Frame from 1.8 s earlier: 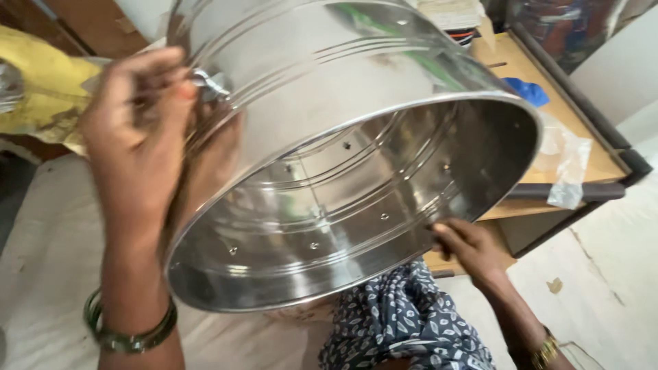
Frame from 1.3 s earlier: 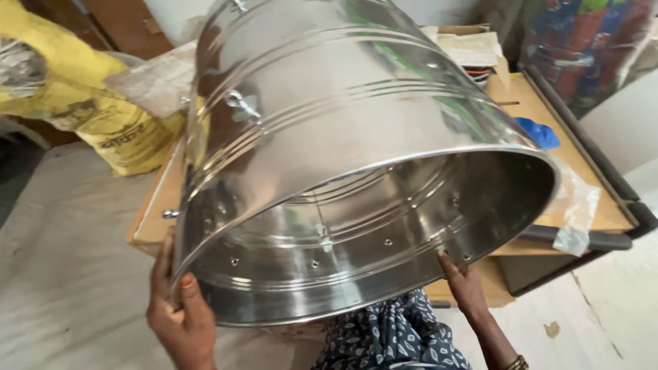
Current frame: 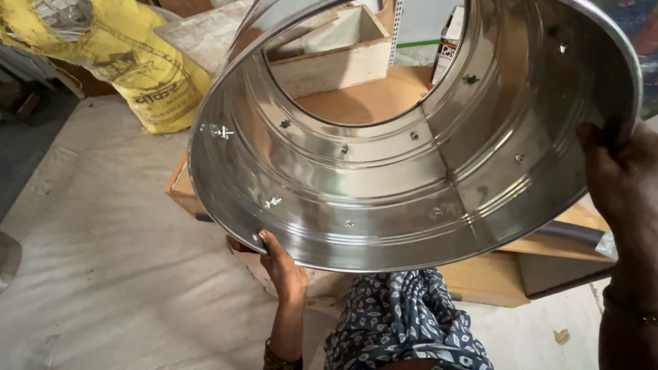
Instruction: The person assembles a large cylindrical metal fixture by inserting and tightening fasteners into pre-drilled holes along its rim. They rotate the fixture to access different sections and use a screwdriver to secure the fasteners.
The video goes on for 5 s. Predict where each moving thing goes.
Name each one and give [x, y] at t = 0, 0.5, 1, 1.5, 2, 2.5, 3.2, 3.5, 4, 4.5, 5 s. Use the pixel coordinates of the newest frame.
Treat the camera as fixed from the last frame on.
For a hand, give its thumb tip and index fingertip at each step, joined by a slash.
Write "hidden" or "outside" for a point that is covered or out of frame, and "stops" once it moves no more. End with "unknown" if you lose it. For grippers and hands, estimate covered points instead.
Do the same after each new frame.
large steel cylinder drum: [401, 118] [414, 119] [342, 129] [347, 127] [334, 130] [350, 126] [352, 119] [368, 117] [425, 129] stops
metal eye bolt: hidden hidden hidden hidden hidden hidden hidden [616, 222] [410, 274] [386, 268] [392, 270]
small metal nut: hidden hidden hidden hidden hidden hidden hidden hidden [421, 273] [398, 266] [406, 266]
clear plastic bag: [607, 245] [607, 245] [607, 245] [607, 245] outside [653, 197] [654, 198] [617, 246] stops
left hand: [263, 235]/[271, 232] [288, 243]/[296, 243] [263, 246]/[275, 257] [260, 244]/[237, 233] [265, 228]/[252, 223] [278, 176]/[266, 170] [269, 177]/[263, 171] [268, 262]/[263, 257] [413, 283]/[413, 268] [392, 273]/[383, 260] [393, 277]/[386, 264]
right hand: [585, 131]/[583, 130] [594, 187]/[601, 196] [643, 221]/[614, 189] [562, 223]/[563, 217] [618, 242]/[620, 233] [580, 214]/[580, 213] [585, 212]/[587, 212] [615, 227]/[621, 228] [425, 279]/[426, 261] [410, 276]/[401, 261] [417, 267]/[409, 263]

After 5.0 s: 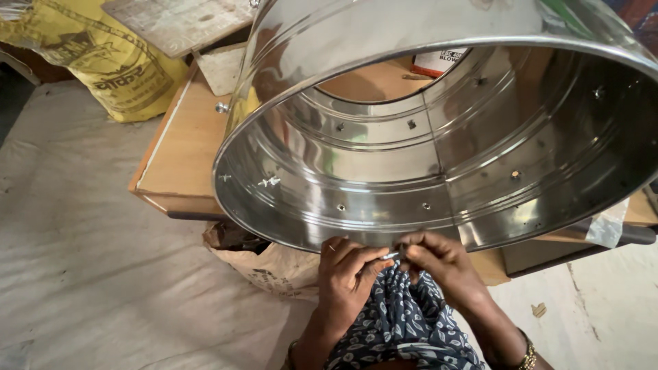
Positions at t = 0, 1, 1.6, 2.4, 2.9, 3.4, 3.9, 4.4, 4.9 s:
left hand: [391, 263]/[384, 250] [388, 261]/[383, 248] [389, 261]/[382, 249] [385, 258]/[378, 247] [382, 257]/[375, 245] [380, 257]/[377, 244] [381, 257]/[377, 245] [381, 257]/[375, 245] [375, 259]/[371, 246]
right hand: [412, 252]/[404, 249] [407, 258]/[397, 240] [407, 250]/[395, 243] [406, 246]/[391, 238] [410, 247]/[394, 233] [401, 242]/[388, 244] [408, 239]/[392, 227] [401, 241]/[387, 244] [407, 246]/[392, 244]

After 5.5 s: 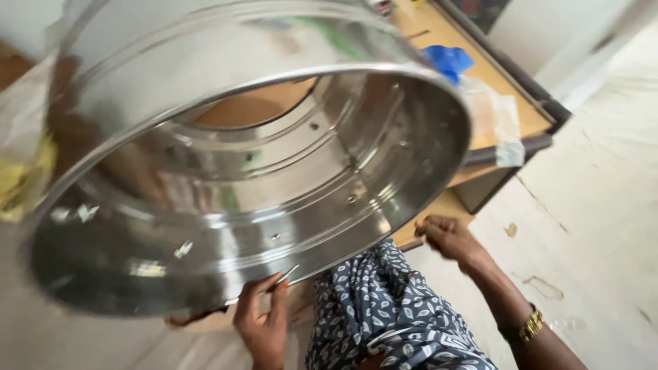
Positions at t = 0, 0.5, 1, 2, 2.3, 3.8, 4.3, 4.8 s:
large steel cylinder drum: [247, 139] [242, 132] [243, 129] [257, 136] [244, 131] [274, 120] [278, 117] [285, 111]
metal eye bolt: [285, 275] [281, 280] [278, 279] [349, 258] [326, 254] outside outside [35, 57]
flat metal washer: hidden hidden hidden [375, 221] [345, 223] outside [7, 71] [55, 68]
left hand: [282, 284]/[275, 278] [281, 287]/[272, 281] [279, 286]/[270, 279] [351, 265]/[339, 257] [331, 262]/[316, 256] outside outside [44, 49]/[39, 46]
right hand: [419, 224]/[419, 237] [440, 149]/[442, 139] [437, 148]/[434, 147] [389, 227]/[386, 237] [353, 238]/[344, 227] [318, 257]/[307, 244] [332, 258]/[321, 244] [333, 251]/[325, 239]

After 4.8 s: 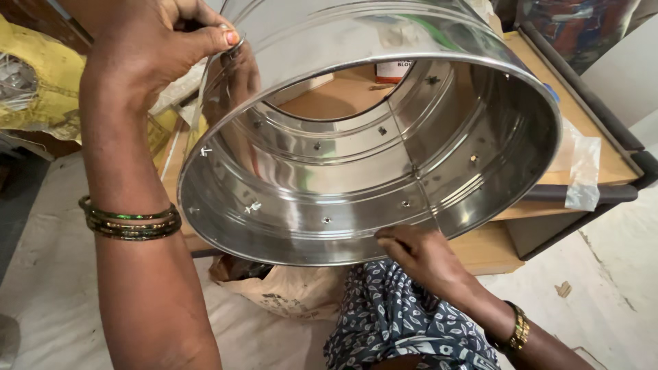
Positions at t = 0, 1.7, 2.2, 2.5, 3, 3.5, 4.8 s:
large steel cylinder drum: [372, 115] [351, 111] stops
metal eye bolt: [226, 37] hidden [233, 22] [233, 22] [234, 22] [235, 22] [240, 22]
right hand: [387, 247]/[382, 235] [297, 71]/[296, 58] [312, 56]/[311, 49] [304, 55]/[292, 51] [332, 136]/[325, 136] [318, 82]/[313, 72] [311, 54]/[297, 51]

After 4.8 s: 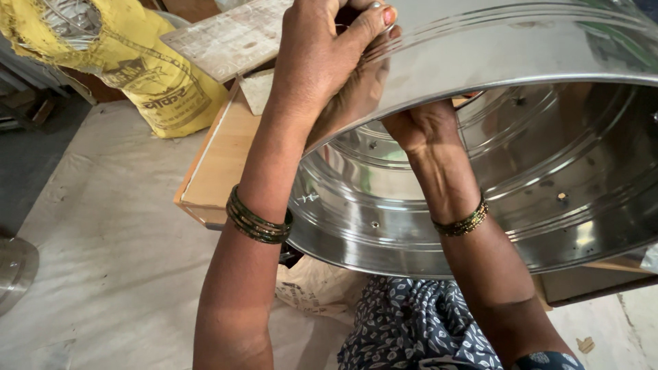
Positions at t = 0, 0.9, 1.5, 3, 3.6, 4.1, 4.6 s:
left hand: [391, 9]/[368, 17] [391, 11]/[373, 11] [388, 11]/[365, 17] [374, 10]/[358, 14] [370, 11]/[353, 20] unknown
right hand: [417, 54]/[401, 47] [412, 41]/[383, 39] [422, 48]/[394, 44] [384, 97]/[383, 92] [412, 71]/[404, 59] [410, 56]/[399, 49] [412, 50]/[390, 42]

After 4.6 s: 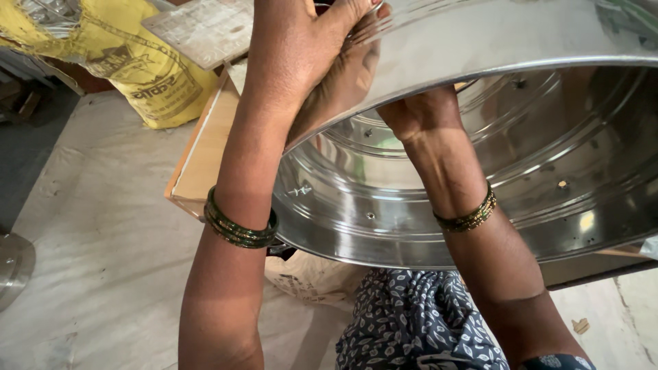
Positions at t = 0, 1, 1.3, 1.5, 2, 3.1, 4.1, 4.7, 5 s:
right hand: [410, 35]/[387, 27] [412, 29]/[380, 22] [410, 75]/[398, 66] [389, 86]/[387, 76] [385, 96]/[382, 79] [384, 83]/[378, 77] [392, 94]/[385, 76] [384, 99]/[382, 83] [377, 100]/[374, 92]

